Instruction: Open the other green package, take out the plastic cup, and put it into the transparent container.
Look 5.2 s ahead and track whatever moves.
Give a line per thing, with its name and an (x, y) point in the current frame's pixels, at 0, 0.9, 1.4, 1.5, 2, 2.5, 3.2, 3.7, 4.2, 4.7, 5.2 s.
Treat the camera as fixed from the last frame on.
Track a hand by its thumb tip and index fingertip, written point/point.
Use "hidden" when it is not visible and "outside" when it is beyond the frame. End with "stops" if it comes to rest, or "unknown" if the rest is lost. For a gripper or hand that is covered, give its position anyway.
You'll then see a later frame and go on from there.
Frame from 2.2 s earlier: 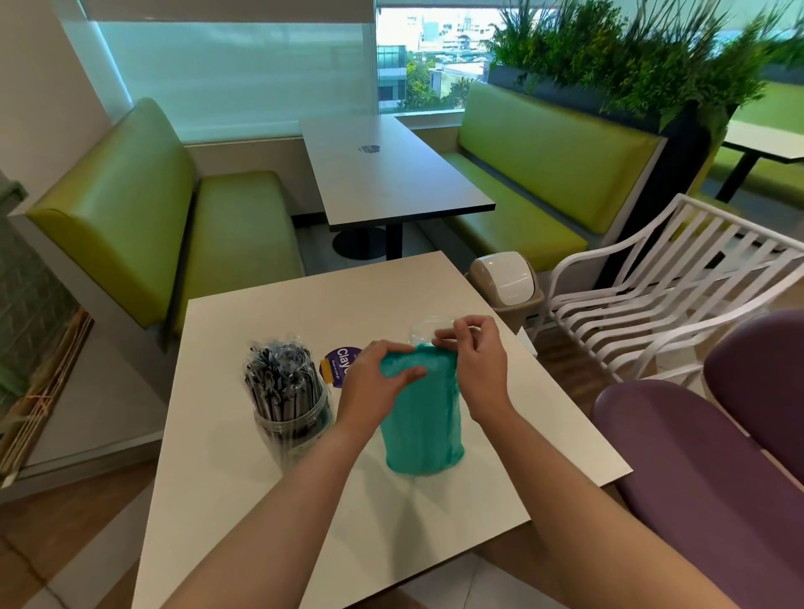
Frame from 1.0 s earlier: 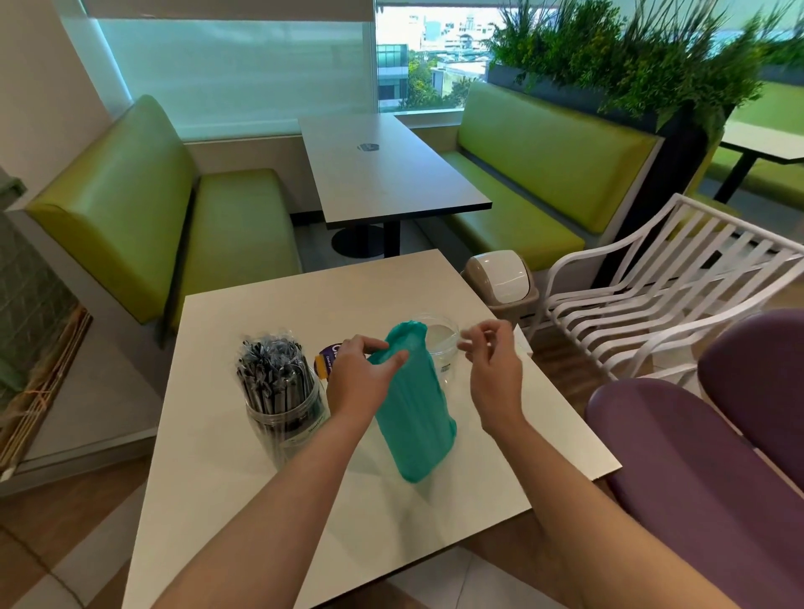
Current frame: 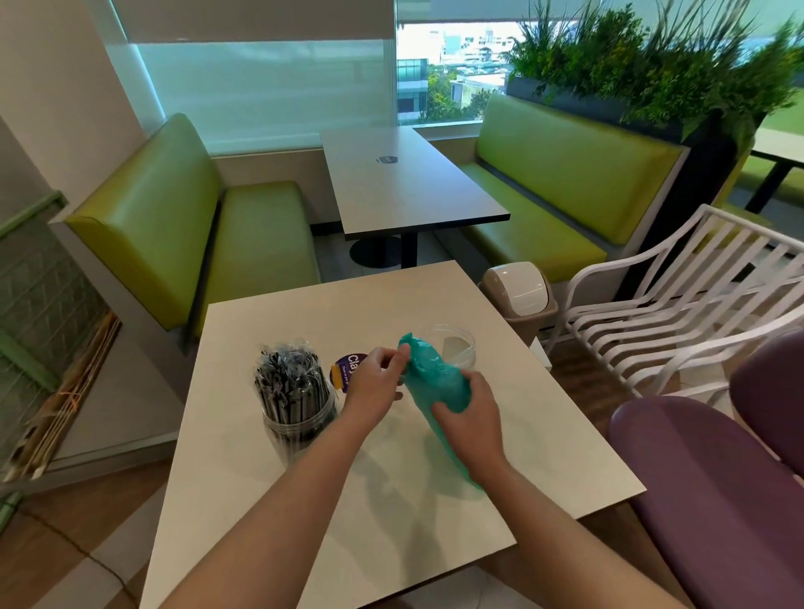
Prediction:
green plastic bag of straws: (438, 402) (449, 436) (438, 421) (437, 422) (432, 407) (429, 412) (418, 410) (422, 406) (418, 407) (417, 409) (413, 399)
left hand: (407, 347)/(404, 359) (450, 434)/(445, 402) (433, 413)/(418, 384) (431, 410)/(413, 382) (419, 387)/(403, 357) (410, 368)/(413, 351) (405, 376)/(408, 364) (383, 384)/(402, 342) (376, 361)/(401, 354) (367, 388)/(402, 360) (392, 372)/(397, 365)
right hand: (436, 402)/(450, 373) (483, 385)/(475, 378) (465, 348)/(458, 361) (457, 362)/(457, 356) (429, 368)/(437, 357) (438, 375)/(445, 363) (438, 361)/(436, 382) (461, 389)/(452, 349) (470, 391)/(455, 355) (467, 401)/(441, 373) (454, 383)/(445, 353)

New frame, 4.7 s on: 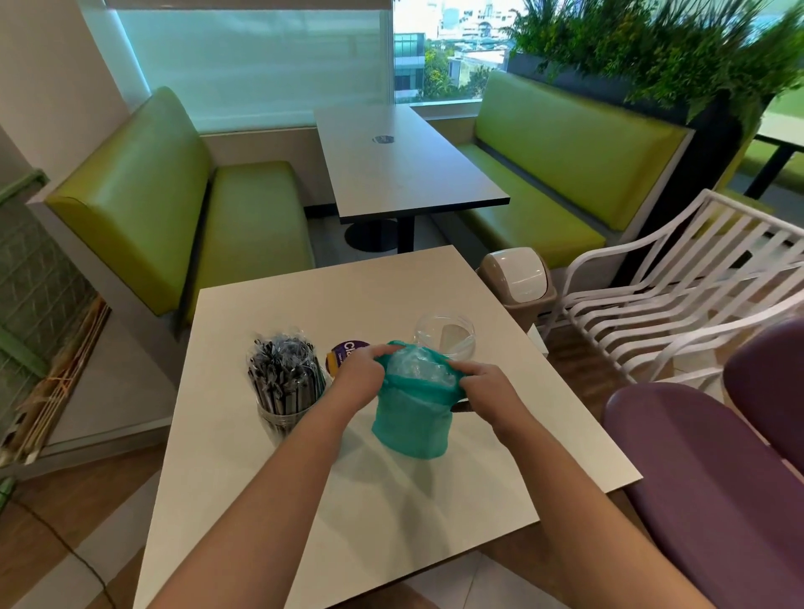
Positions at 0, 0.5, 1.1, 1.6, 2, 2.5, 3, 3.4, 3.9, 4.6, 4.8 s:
green plastic bag of straws: (416, 401) (412, 390) (412, 389) (410, 384) (407, 383) (408, 383) (404, 384) (404, 385) (405, 385) (403, 386) (396, 383)
left hand: (364, 379)/(401, 350) (391, 363)/(396, 355) (401, 391)/(391, 343) (429, 384)/(393, 341) (414, 394)/(379, 343) (414, 398)/(379, 344) (410, 402)/(375, 347) (411, 404)/(377, 348) (417, 404)/(372, 330) (418, 373)/(376, 336) (413, 369)/(366, 334)
right hand: (468, 392)/(441, 364) (455, 374)/(445, 343) (453, 389)/(455, 385) (438, 386)/(441, 378) (437, 374)/(433, 375) (444, 351)/(440, 350) (438, 351)/(435, 358) (442, 357)/(434, 361) (432, 367)/(435, 336) (423, 355)/(431, 348) (416, 354)/(420, 346)

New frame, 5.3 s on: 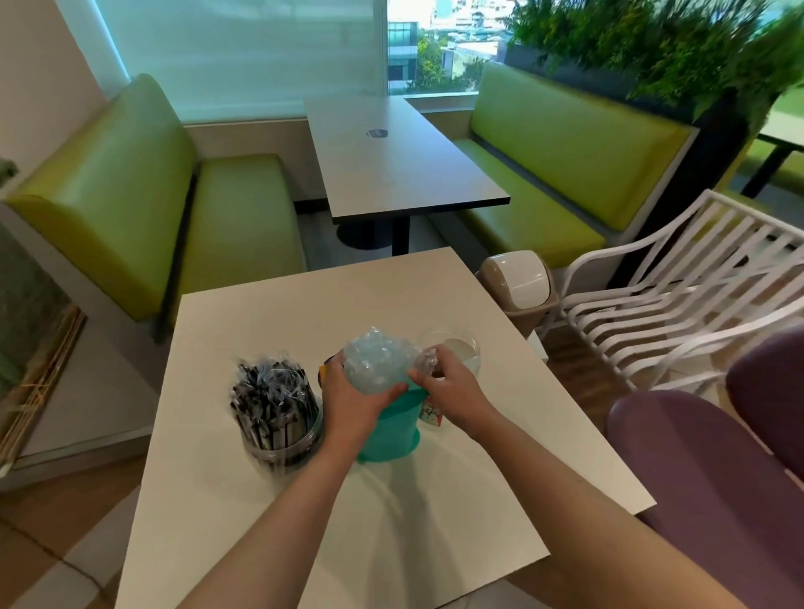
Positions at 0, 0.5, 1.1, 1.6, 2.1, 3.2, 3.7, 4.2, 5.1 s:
green plastic bag of straws: (386, 403) (385, 393) (387, 386) (382, 385) (380, 384) (379, 381) (379, 381) (378, 381) (380, 394)
bunch of clear wrapped straws: (426, 364) (419, 350) (427, 336) (442, 297) (475, 292) (448, 344) (438, 333) stops
left hand: (410, 384)/(351, 347) (402, 368)/(350, 337) (404, 368)/(352, 336) (400, 362)/(345, 333) (394, 359)/(341, 334) (395, 360)/(341, 333) (394, 361)/(341, 334) (391, 360)/(342, 334) (401, 390)/(355, 348)
right hand: (410, 371)/(416, 363) (405, 344)/(404, 343) (421, 321)/(428, 305) (449, 260)/(438, 270) (491, 252)/(495, 252) (445, 317)/(457, 310) (429, 326)/(452, 298) (444, 329)/(465, 290) (391, 366)/(392, 341)

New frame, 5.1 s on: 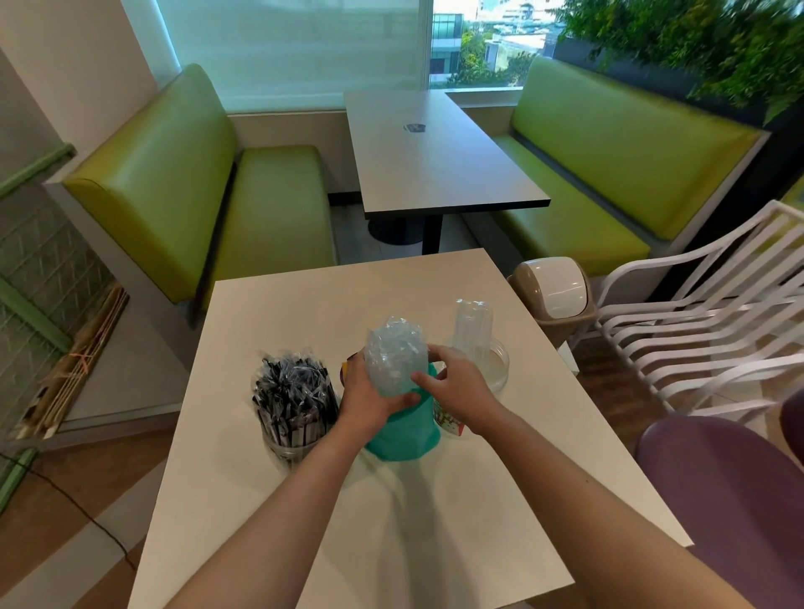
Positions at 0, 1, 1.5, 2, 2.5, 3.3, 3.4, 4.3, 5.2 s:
green plastic bag of straws: (402, 399) (409, 399) (409, 398) (410, 399) (408, 397) (415, 415) (416, 417) (419, 411) (419, 409)
bunch of clear wrapped straws: hidden (449, 336) (503, 276) (469, 352) (459, 344) hidden hidden hidden hidden
bunch of clear wrapped straws: hidden hidden hidden hidden hidden (443, 363) (445, 364) (466, 341) (504, 342)
left hand: (424, 397)/(380, 349) (430, 384)/(383, 346) (427, 379)/(380, 345) (430, 382)/(386, 348) (425, 384)/(381, 350) (423, 394)/(386, 360) (424, 393)/(385, 360) (434, 392)/(391, 353) (435, 391)/(389, 352)
right hand: (415, 372)/(417, 346) (439, 327)/(441, 324) (522, 226)/(523, 232) (454, 325)/(457, 332) (455, 343)/(468, 327) (428, 369)/(430, 360) (434, 367)/(431, 360) (464, 326)/(469, 310) (499, 319)/(508, 311)

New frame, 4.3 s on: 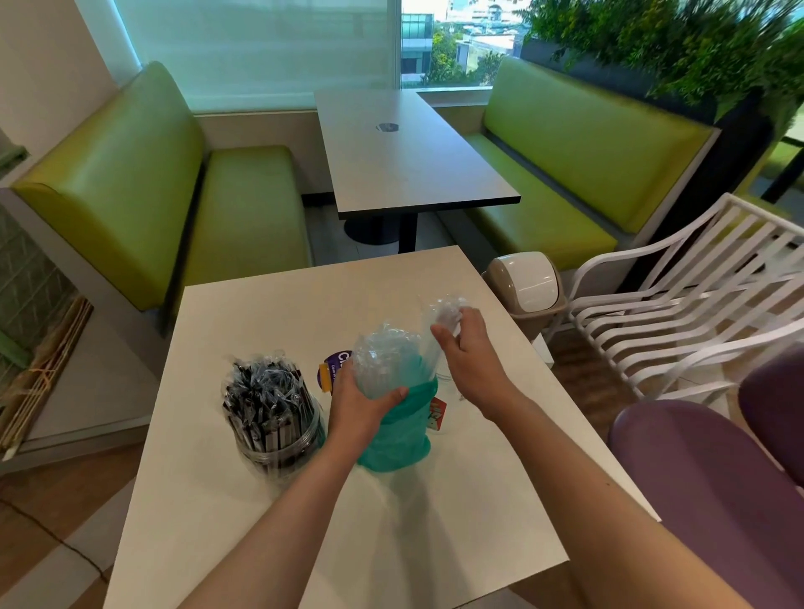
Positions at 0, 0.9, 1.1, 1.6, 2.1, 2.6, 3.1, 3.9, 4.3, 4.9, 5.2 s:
bunch of clear wrapped straws: (438, 337) (477, 336) (464, 347) (459, 349) (464, 343) hidden hidden hidden hidden hidden hidden
bunch of clear wrapped straws: hidden hidden hidden hidden hidden (423, 366) (428, 374) (478, 293) (446, 337) (444, 332) hidden
right hand: (436, 321)/(441, 305) (471, 314)/(479, 306) (461, 329)/(478, 324) (448, 332)/(467, 320) (416, 365)/(427, 325) (408, 370)/(413, 366) (408, 383)/(422, 380) (500, 227)/(497, 238) (431, 306)/(441, 306) (424, 346)/(437, 329) (437, 350)/(444, 326)

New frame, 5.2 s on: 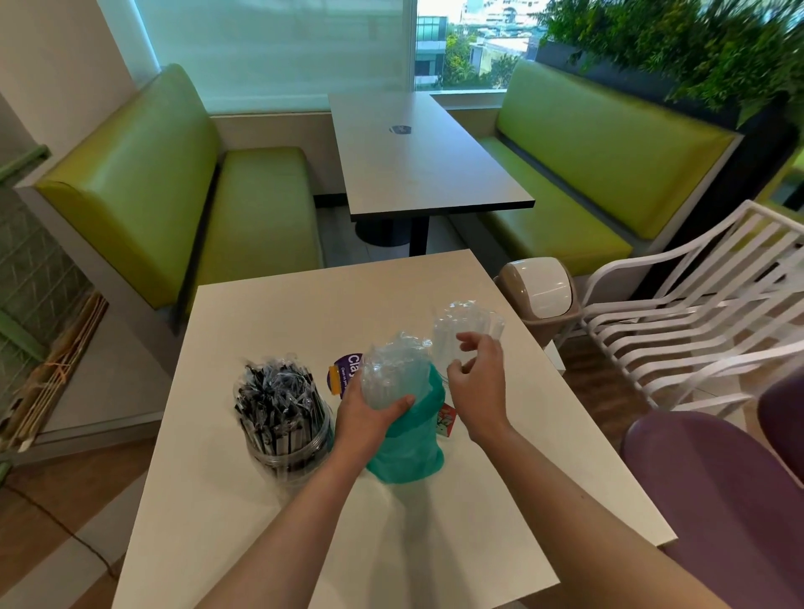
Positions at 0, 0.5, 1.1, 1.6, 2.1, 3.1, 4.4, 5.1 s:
green plastic bag of straws: (404, 417) (407, 425) (409, 426) (410, 422) (411, 421) (410, 419) (411, 433) (412, 427)
bunch of clear wrapped straws: hidden (443, 376) (450, 380) (454, 373) (493, 315) (489, 346) (485, 346) hidden
bunch of clear wrapped straws: hidden hidden hidden hidden hidden hidden (440, 380) (456, 354)
left hand: (416, 396)/(373, 359) (416, 402)/(380, 367) (436, 405)/(385, 367) (426, 389)/(383, 360) (426, 387)/(383, 359) (424, 387)/(382, 358) (423, 404)/(389, 371) (427, 393)/(387, 360)
right hand: (450, 357)/(458, 332) (422, 379)/(429, 365) (424, 381)/(428, 373) (440, 366)/(438, 363) (517, 257)/(504, 268) (468, 348)/(491, 320) (428, 380)/(430, 375) (457, 325)/(451, 322)

